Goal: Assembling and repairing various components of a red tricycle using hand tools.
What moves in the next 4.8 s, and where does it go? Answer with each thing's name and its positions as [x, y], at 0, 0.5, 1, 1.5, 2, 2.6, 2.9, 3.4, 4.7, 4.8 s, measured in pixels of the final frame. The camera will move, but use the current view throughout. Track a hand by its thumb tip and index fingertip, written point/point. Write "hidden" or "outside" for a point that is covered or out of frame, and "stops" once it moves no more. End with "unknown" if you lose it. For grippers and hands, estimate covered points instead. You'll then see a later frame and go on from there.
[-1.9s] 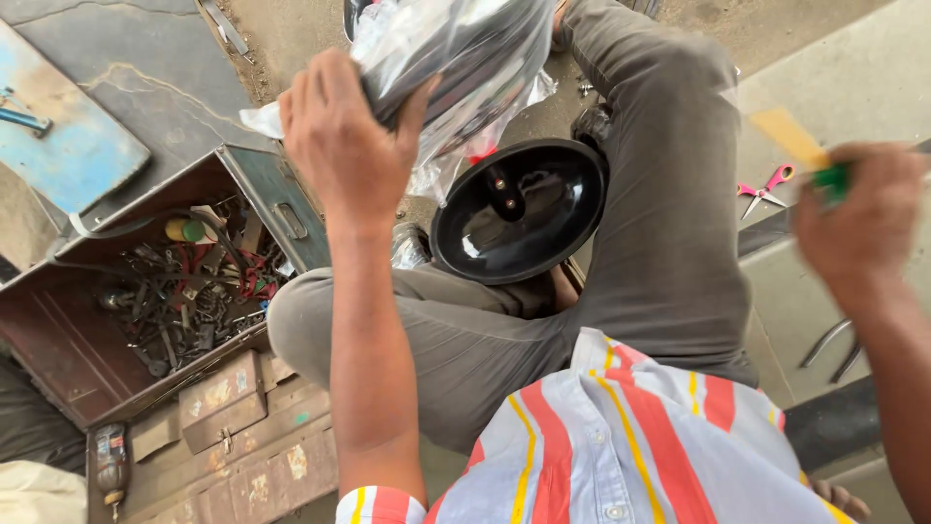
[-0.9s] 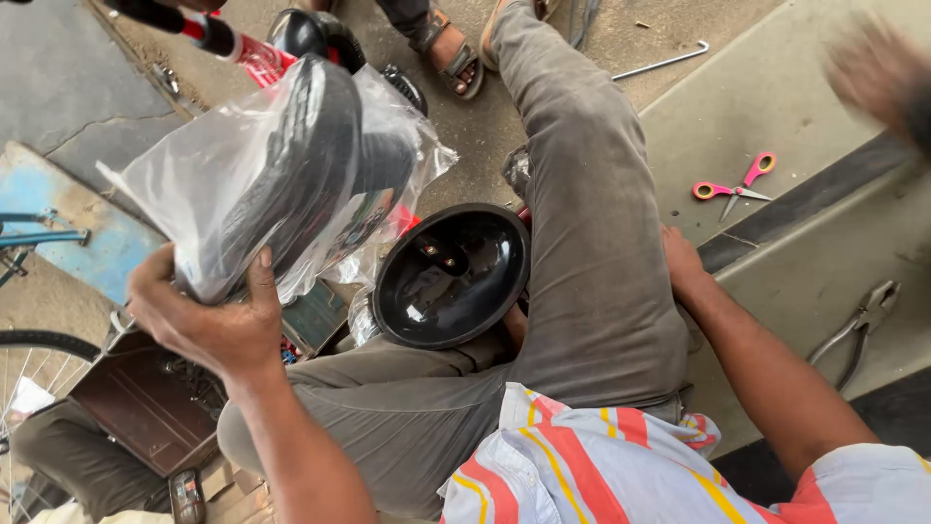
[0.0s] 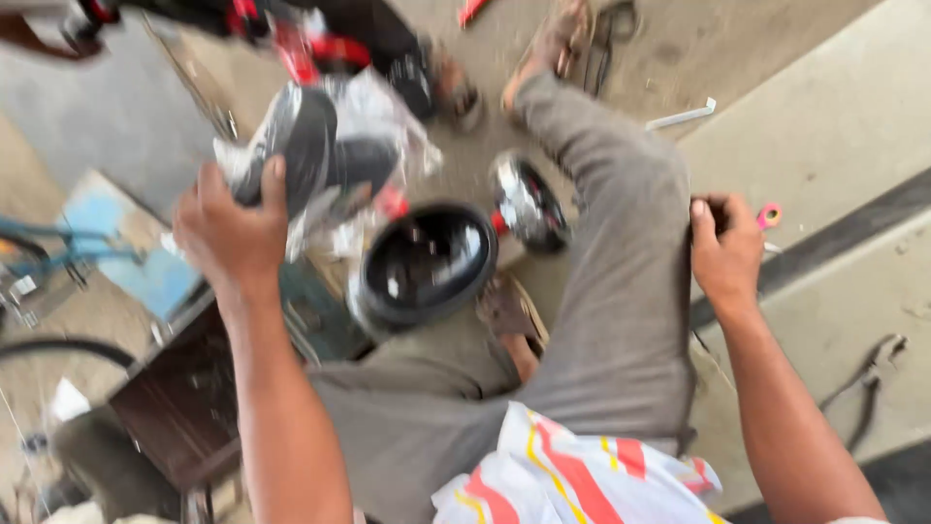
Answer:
red tricycle with plastic-wrapped seat: [356, 153] [312, 125] [326, 155] [328, 157] [323, 159] [342, 120] [397, 79] [364, 158] [289, 225] [286, 216]
left hand: [281, 181]/[237, 197] [379, 163]/[328, 163] [434, 207]/[396, 211] [476, 272]/[437, 258] [464, 267]/[433, 258] [445, 269]/[436, 257] [376, 256]/[377, 237] [260, 219]/[263, 185] [209, 322]/[203, 296] [207, 319]/[203, 289]
right hand: [698, 209]/[699, 207] [659, 184]/[660, 178] [654, 190]/[653, 180] [474, 102]/[461, 70] [275, 10]/outside outside outside [452, 19]/outside [332, 100]/[341, 56] [333, 100]/[342, 60]

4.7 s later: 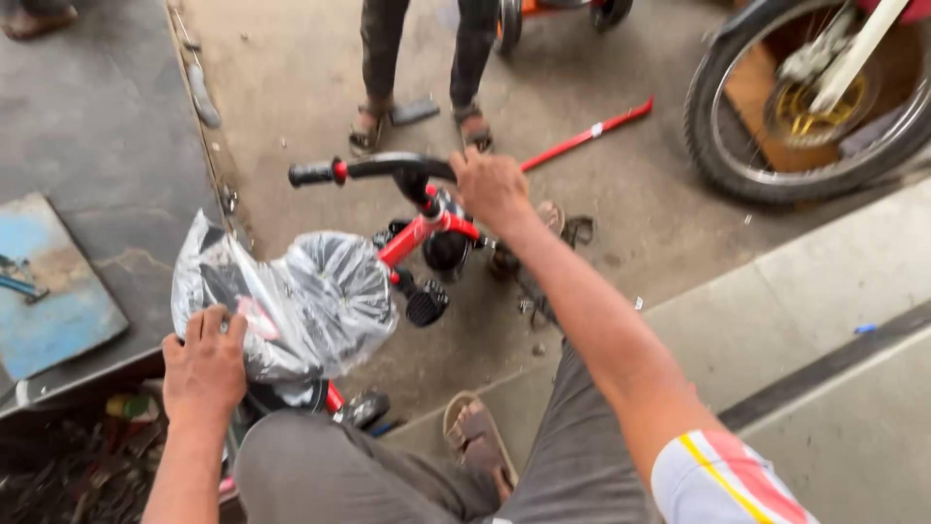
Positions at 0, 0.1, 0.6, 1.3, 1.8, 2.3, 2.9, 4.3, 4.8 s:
red tricycle with plastic-wrapped seat: [364, 274] [365, 266] [365, 244] [370, 246] [372, 236] [346, 251] [334, 259] [366, 263] [388, 246]
left hand: [229, 349]/[238, 321] [227, 346]/[240, 314] [242, 340]/[248, 286] [302, 357]/[254, 273] [290, 340]/[259, 295] [214, 287]/[153, 282] [214, 291]/[192, 307] [296, 330]/[278, 331] [292, 320]/[275, 322]
right hand: [444, 190]/[464, 166] [445, 191]/[464, 168] [452, 182]/[469, 155] [454, 190]/[468, 157] [436, 209]/[459, 163] [423, 212]/[445, 167] [437, 212]/[452, 169] [406, 201]/[424, 173] [326, 380]/[305, 354]

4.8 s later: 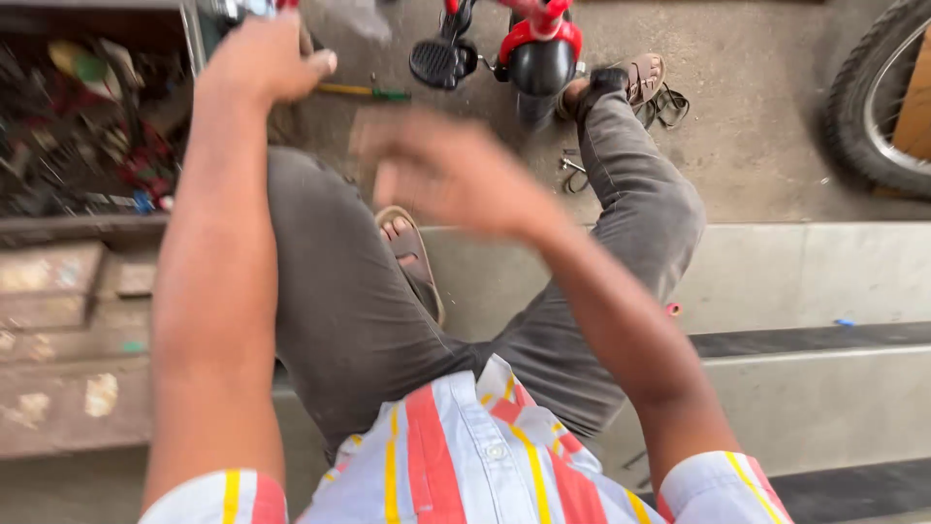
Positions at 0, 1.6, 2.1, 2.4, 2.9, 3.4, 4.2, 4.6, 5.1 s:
red tricycle with plastic-wrapped seat: [487, 29] outside outside outside outside outside [522, 28] stops
thin hooked metal rod: hidden [700, 206] [663, 185] [649, 185] [715, 214] [764, 236] [503, 209] [464, 164] [436, 94]
left hand: [327, 70]/[298, 60] outside outside unknown
right hand: [398, 189]/[375, 141] [508, 307]/[512, 287] [683, 194]/[682, 192] [638, 165]/[639, 160] [703, 204]/[693, 190] [779, 269]/[772, 257] [552, 224]/[545, 216] [594, 189]/[595, 167] [566, 193]/[570, 177]

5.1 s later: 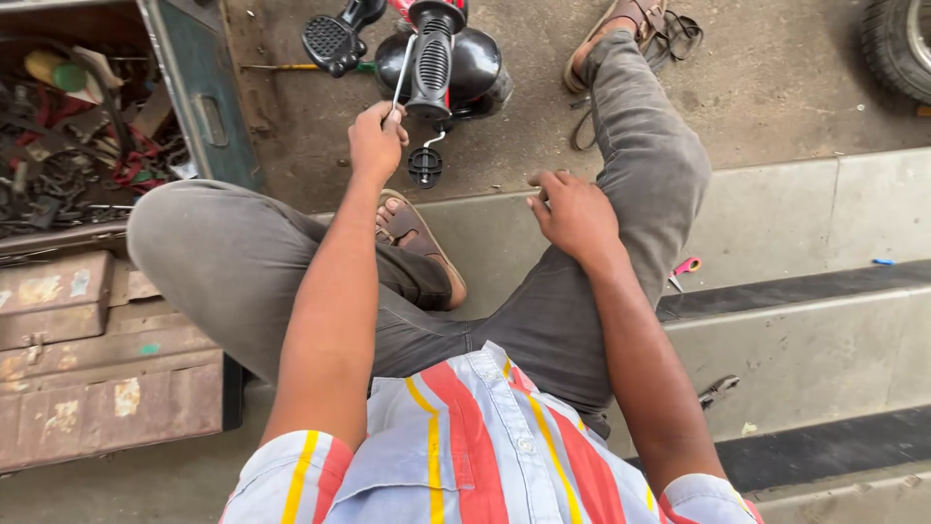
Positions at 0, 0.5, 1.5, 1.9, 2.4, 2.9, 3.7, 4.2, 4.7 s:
red tricycle with plastic-wrapped seat: [422, 44] [422, 44] [422, 44] [422, 44] [442, 29] [425, 45] [463, 41] [471, 20] [454, 20]
thin hooked metal rod: [399, 95] [377, 153] [410, 116] [368, 142] [401, 110] [429, 77] [415, 106] [418, 133] [435, 190]
left hand: [398, 111]/[405, 112] [406, 122]/[411, 117] [402, 124]/[407, 121] [403, 115]/[404, 116] [443, 96]/[445, 100] [428, 81]/[431, 84] [418, 103]/[419, 101] [374, 118]/[372, 105] [285, 52]/[286, 32]
right hand: [530, 202]/[535, 182] [526, 205]/[534, 192] [525, 210]/[533, 193] [522, 211]/[532, 196] [577, 161]/[574, 155] [542, 103]/[503, 95] [502, 109]/[454, 128] [481, 86]/[463, 87] [480, 93]/[465, 103]

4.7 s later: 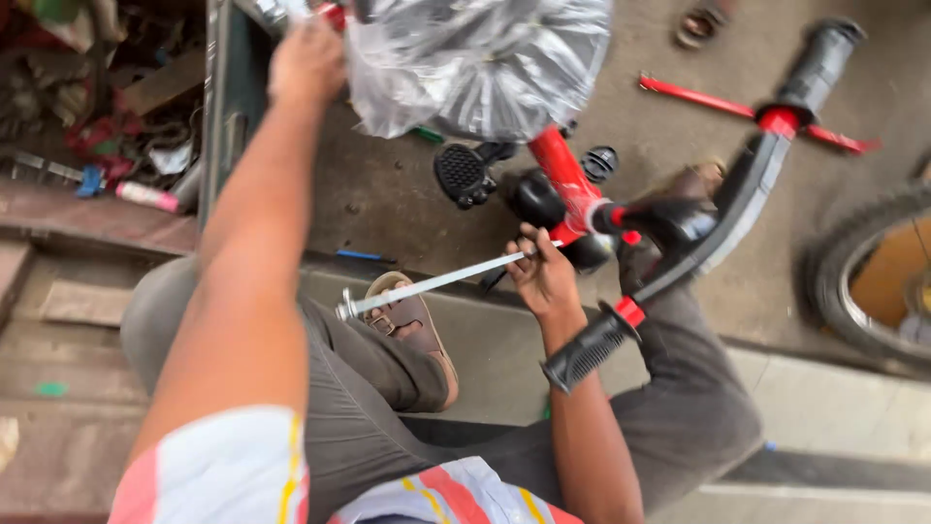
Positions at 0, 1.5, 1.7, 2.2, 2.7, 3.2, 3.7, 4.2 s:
red tricycle with plastic-wrapped seat: [545, 138] [587, 193] [573, 201] [583, 225] [587, 198] stops
thin hooked metal rod: [448, 278] [682, 393] [669, 397] [671, 400] [570, 299] [571, 310] [567, 314] [576, 340]
left hand: [340, 65]/[348, 40] [406, 326]/[399, 263] [436, 297]/[432, 245] [535, 198]/[498, 198] [492, 289]/[464, 260] [593, 391]/[603, 315] [501, 337]/[487, 281] [481, 349]/[473, 294]
right hand: [549, 228]/[529, 229] [585, 282]/[574, 276] [574, 286]/[563, 279] [567, 296]/[557, 291] [482, 260]/[468, 266] [483, 262]/[472, 266] [487, 260]/[476, 263] [512, 269]/[524, 270]

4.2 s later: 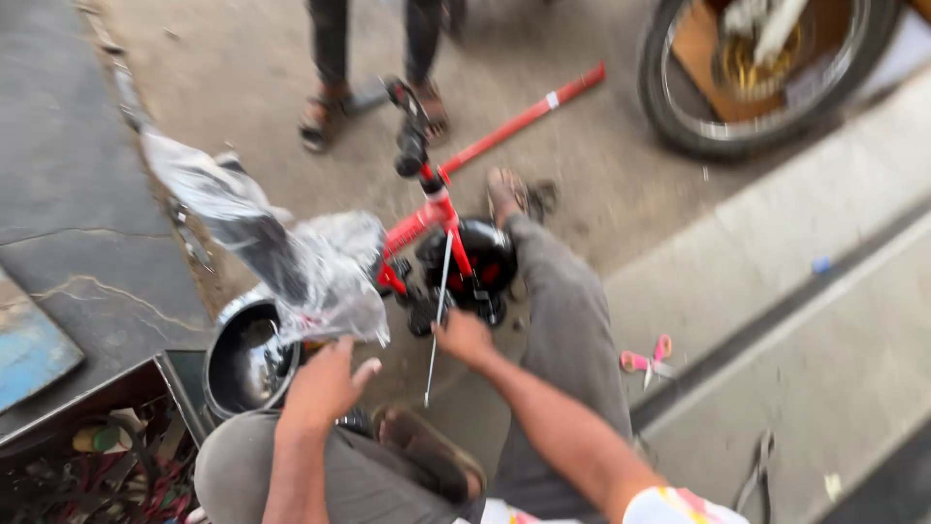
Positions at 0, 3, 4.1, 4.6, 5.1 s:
long red tube with white band: [524, 116] [345, 461] [354, 411] [366, 405] [502, 342]
left hand: [375, 368]/[351, 345] [381, 403]/[345, 398] [382, 431]/[347, 430] [379, 429]/[351, 426] [376, 438]/[368, 421]

